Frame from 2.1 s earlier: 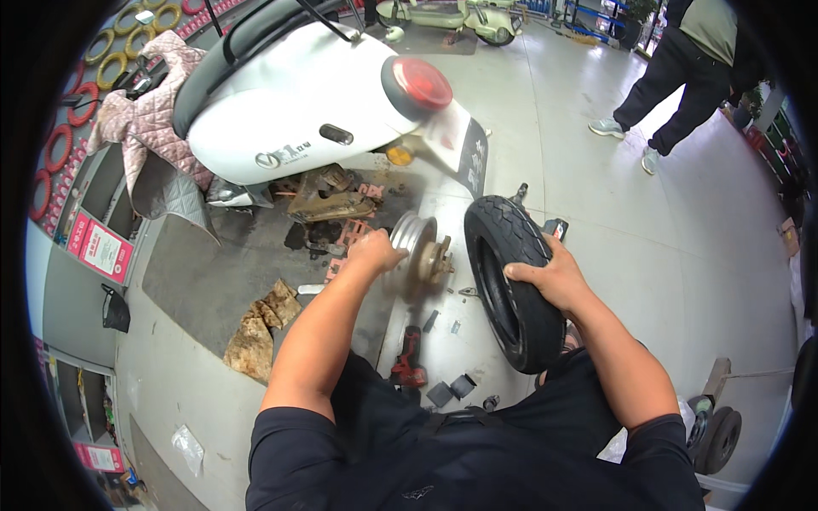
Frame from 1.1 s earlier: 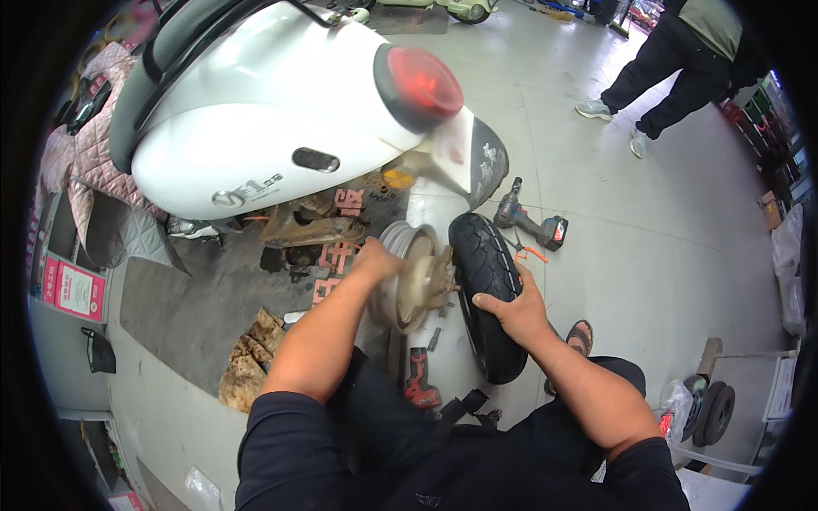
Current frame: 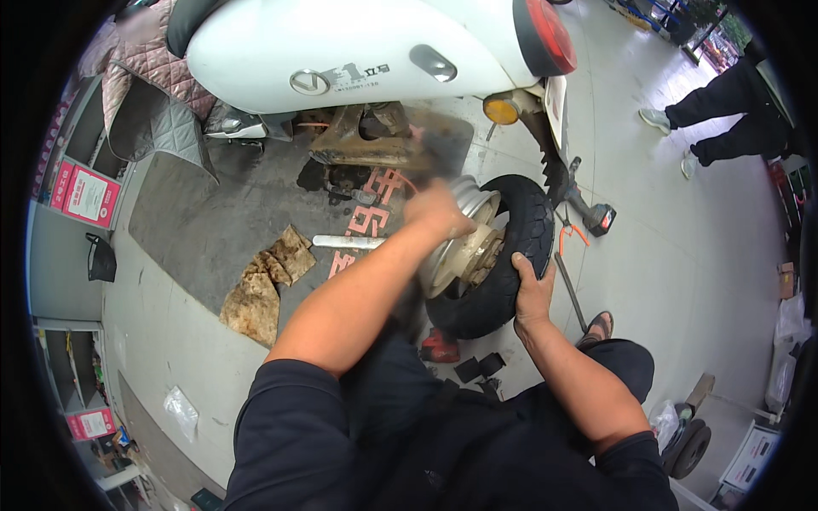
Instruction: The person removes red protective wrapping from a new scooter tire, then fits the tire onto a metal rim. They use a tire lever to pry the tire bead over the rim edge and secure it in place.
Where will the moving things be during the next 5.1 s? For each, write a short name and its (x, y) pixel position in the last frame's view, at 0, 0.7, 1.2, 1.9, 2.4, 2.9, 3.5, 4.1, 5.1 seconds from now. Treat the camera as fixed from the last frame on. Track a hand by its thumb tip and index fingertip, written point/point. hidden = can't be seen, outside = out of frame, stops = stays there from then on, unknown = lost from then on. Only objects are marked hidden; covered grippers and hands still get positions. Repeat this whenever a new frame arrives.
black scooter tire: (496, 258) (497, 259) (497, 256) (498, 252) (495, 258) (501, 269) (503, 271) (467, 255) (441, 229)
silver wheel rim with hub motor: (461, 240) (462, 239) (469, 237) (472, 231) (469, 242) (472, 248) (476, 252) (442, 243) (437, 229)
left hand: (471, 228)/(433, 193) (472, 247)/(450, 198) (483, 246)/(455, 203) (471, 264)/(453, 216) (470, 243)/(456, 215) (490, 238)/(476, 209) (511, 246)/(500, 219) (436, 214)/(416, 209) (429, 265)/(393, 235)
right hand: (518, 255)/(535, 248) (527, 273)/(539, 269) (529, 280)/(536, 277) (495, 288)/(518, 282) (525, 259)/(525, 273) (510, 196)/(546, 209) (530, 220)/(547, 219) (509, 262)/(473, 255) (564, 309)/(568, 302)

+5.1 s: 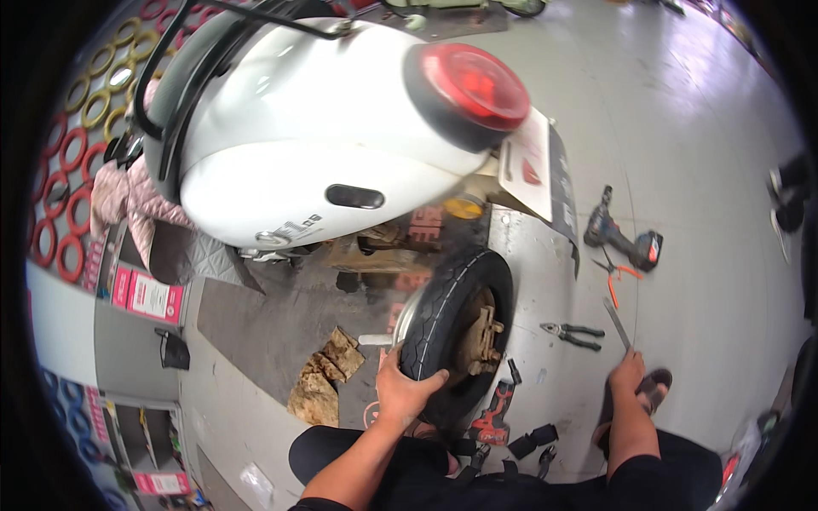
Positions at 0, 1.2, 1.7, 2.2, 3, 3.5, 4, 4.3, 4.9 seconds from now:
black scooter tire: (455, 332) (463, 321) (456, 324) (446, 322) (465, 321) (471, 325) (482, 325) (484, 328) (492, 326)
silver wheel rim with hub motor: (451, 333) (470, 325) (463, 329) (453, 329) (474, 327) (472, 327) (479, 327) (478, 325) (478, 320)
metal tire lever: (620, 331) (505, 363) (470, 371) (462, 372) (469, 371) (497, 375) (497, 401) (498, 406) (505, 406)
left hand: (444, 373)/(410, 346) (404, 328)/(403, 299) (392, 335)/(395, 308) (390, 383)/(389, 356) (370, 347)/(401, 338) (390, 337)/(415, 332) (399, 334)/(421, 326) (405, 336)/(430, 327) (409, 339)/(425, 329)
right hand: (627, 362)/(632, 352) (520, 386)/(535, 381) (490, 382)/(505, 381) (490, 381)/(503, 380) (471, 380)/(486, 378) (467, 387)/(484, 395) (448, 411)/(457, 413) (449, 416)/(458, 417) (448, 412)/(450, 422)

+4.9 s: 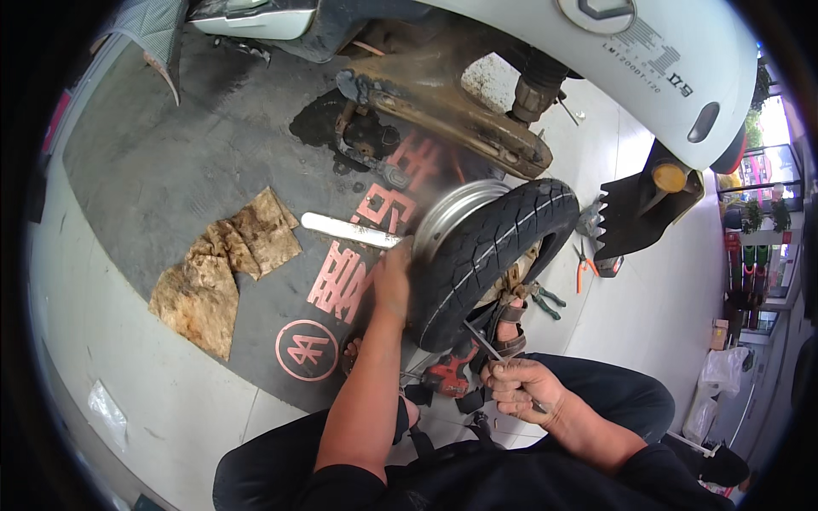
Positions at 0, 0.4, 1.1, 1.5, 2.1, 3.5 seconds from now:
black scooter tire: (492, 263) (494, 267) (451, 265) (455, 265) (441, 257) (443, 258)
silver wheel rim with hub motor: (478, 250) (488, 261) (458, 273) (457, 277) (436, 270) (439, 271)
metal tire lever: (497, 358) (487, 357) (440, 341) (442, 309) (458, 319) (517, 334)
left hand: (395, 243)/(410, 235) (391, 235)/(406, 235) (384, 202)/(390, 196) (394, 134)/(401, 102) (413, 125)/(417, 104) (415, 128)/(413, 92)
right hand: (496, 366)/(494, 379) (479, 367)/(499, 378) (423, 339)/(447, 349) (425, 351)/(450, 353) (467, 367)/(473, 378) (520, 367)/(518, 380)

